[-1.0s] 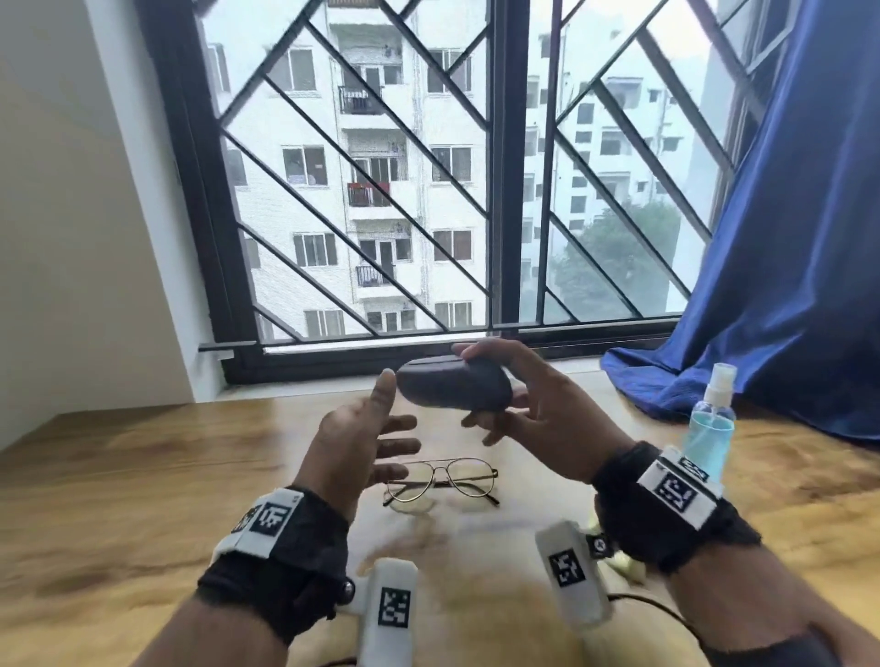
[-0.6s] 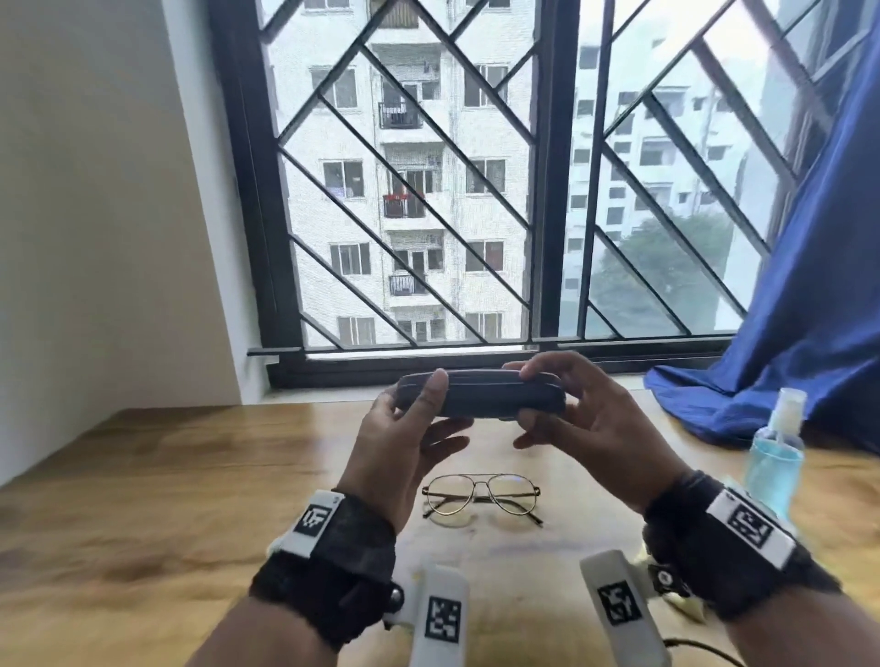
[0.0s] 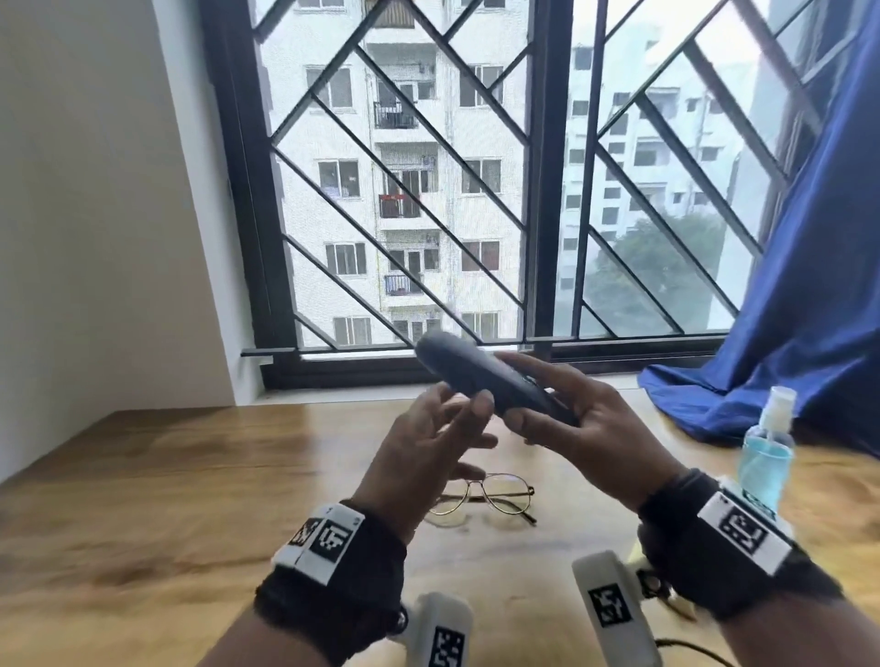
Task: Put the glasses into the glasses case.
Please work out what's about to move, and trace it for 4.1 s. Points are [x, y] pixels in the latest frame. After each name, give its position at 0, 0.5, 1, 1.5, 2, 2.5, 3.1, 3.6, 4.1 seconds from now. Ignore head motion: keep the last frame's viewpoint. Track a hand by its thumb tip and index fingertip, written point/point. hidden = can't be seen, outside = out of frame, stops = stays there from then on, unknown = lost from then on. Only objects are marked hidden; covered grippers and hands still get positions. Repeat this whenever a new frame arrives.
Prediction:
dark hard glasses case: [488, 377] [495, 410] [451, 364] [406, 366] [446, 391] [491, 391] [480, 379] [470, 377] [475, 407]
thin metal-framed glasses: [480, 495] [480, 495] [480, 495] [471, 498] [560, 361] [498, 414] [485, 402] hidden hidden
left hand: [487, 400]/[493, 397] [483, 429]/[456, 377] [448, 413]/[394, 327] [412, 402]/[346, 335] [443, 426]/[389, 346] [494, 445]/[434, 349] [487, 433]/[416, 344] [462, 411]/[386, 369] [461, 429]/[437, 401]
right hand: [511, 417]/[499, 360] [526, 408]/[514, 391] [554, 372]/[549, 375] [470, 483]/[478, 485] [572, 349]/[566, 353] [502, 395]/[500, 405] [507, 373]/[508, 336] [502, 422]/[530, 322] [507, 424]/[510, 385]

